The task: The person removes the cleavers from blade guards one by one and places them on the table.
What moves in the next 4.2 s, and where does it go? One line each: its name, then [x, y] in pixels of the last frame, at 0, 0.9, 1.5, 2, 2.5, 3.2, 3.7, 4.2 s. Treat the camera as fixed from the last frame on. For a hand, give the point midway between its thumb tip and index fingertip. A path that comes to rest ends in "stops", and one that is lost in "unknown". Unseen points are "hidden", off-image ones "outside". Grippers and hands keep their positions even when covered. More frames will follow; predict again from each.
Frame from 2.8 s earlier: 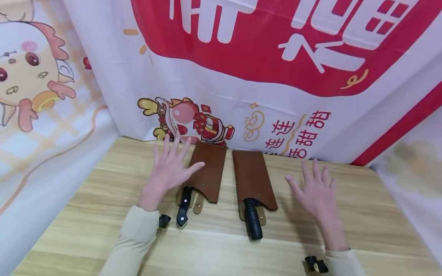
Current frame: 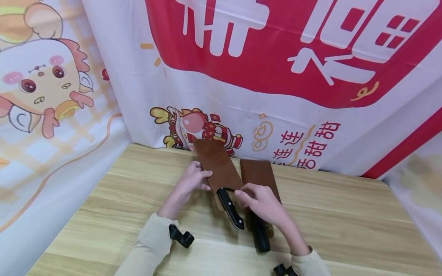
brown leather blade guard: [218, 169] [204, 150] [203, 150] [207, 152] [208, 152] [197, 148] [188, 146] [182, 144]
silver cleaver with riveted black handle: [227, 203] [234, 183] [246, 172] [254, 164] [255, 166] [254, 162] stops
left hand: [206, 168] [196, 156] [192, 152] [198, 155] [199, 155] [185, 150] [177, 149] [171, 147]
right hand: [232, 193] [242, 186] [260, 168] [270, 164] [271, 163] [280, 160] [284, 162] [290, 162]

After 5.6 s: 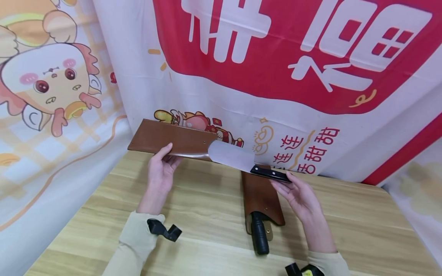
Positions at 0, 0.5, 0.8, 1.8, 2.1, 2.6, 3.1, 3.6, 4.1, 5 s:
brown leather blade guard: [173, 140] [162, 135] [162, 136] [168, 142] [171, 144] [182, 152] [184, 153] [186, 156] [187, 161] [190, 167]
silver cleaver with riveted black handle: [247, 163] [248, 157] [251, 154] [248, 153] [246, 152] [234, 158] [231, 160] [229, 160] [230, 163] [229, 173]
left hand: [168, 145] [160, 141] [158, 141] [156, 139] [158, 141] [168, 144] [170, 147] [172, 147] [173, 149] [176, 151]
right hand: [283, 172] [287, 171] [288, 173] [279, 176] [273, 177] [246, 188] [235, 191] [229, 189] [227, 194] [219, 204]

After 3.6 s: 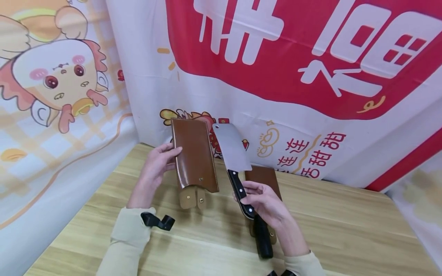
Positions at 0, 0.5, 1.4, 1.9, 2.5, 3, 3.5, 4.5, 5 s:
brown leather blade guard: [193, 156] [194, 162] [199, 167] [197, 173] [197, 176] [195, 178] [195, 181] [199, 185] [199, 185]
silver cleaver with riveted black handle: [235, 162] [236, 165] [238, 175] [233, 182] [234, 187] [231, 189] [231, 191] [236, 192] [236, 192]
left hand: [178, 147] [179, 149] [181, 151] [183, 155] [181, 159] [180, 161] [178, 166] [180, 166] [193, 158]
right hand: [235, 191] [234, 196] [225, 206] [221, 208] [221, 208] [218, 210] [218, 214] [223, 207] [239, 197]

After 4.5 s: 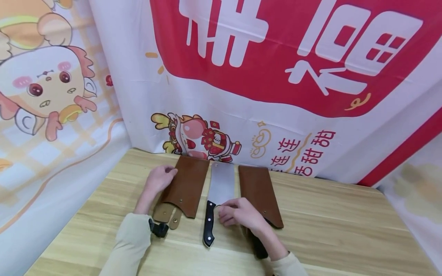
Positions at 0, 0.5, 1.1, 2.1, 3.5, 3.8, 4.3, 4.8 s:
left hand: [173, 169] [185, 161] [210, 169] [234, 190] [241, 201] stops
right hand: [216, 209] [232, 198] [248, 191] [262, 198] [260, 214] [258, 218] [256, 223] [255, 230]

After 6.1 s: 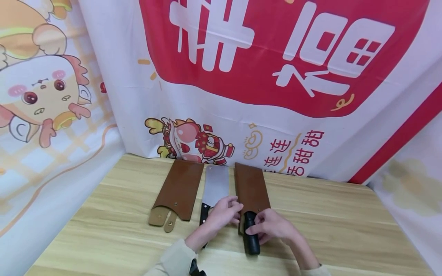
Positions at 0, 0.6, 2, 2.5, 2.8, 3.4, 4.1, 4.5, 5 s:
brown leather blade guard: [252, 190] [251, 182] [218, 174] [206, 168] [204, 168] [202, 166] [203, 165] [200, 162] [191, 158]
black cleaver with black handle: [251, 227] [250, 223] [249, 201] [245, 186] [245, 181] [246, 176] [246, 177] [244, 174] [246, 169]
left hand: [237, 200] [234, 192] [208, 175] [197, 171] [196, 171] [197, 170] [196, 168] [193, 166] [185, 163]
right hand: [248, 230] [246, 228] [250, 200] [262, 186] [260, 182] [254, 176] [253, 178] [256, 176] [264, 174]

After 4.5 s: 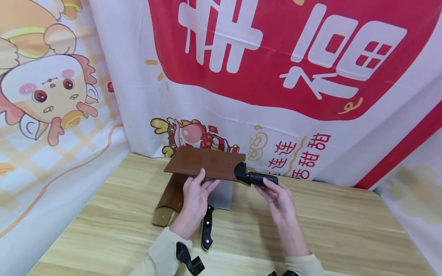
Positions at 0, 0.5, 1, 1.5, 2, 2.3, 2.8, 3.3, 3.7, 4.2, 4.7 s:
brown leather blade guard: [204, 163] [196, 159] [195, 159] [194, 159] [199, 159] [203, 159] [209, 161] [201, 156] [199, 155] [190, 151] [209, 157]
black cleaver with black handle: [249, 176] [251, 171] [249, 173] [246, 180] [245, 188] [244, 195] [250, 197] [258, 197] [266, 199] [280, 188] [287, 179]
left hand: [197, 167] [190, 164] [187, 163] [188, 163] [190, 162] [193, 162] [197, 162] [188, 157] [184, 155] [175, 152] [191, 157]
right hand: [261, 178] [270, 176] [269, 178] [265, 183] [256, 196] [251, 204] [254, 208] [272, 215] [287, 218] [299, 211] [298, 199]

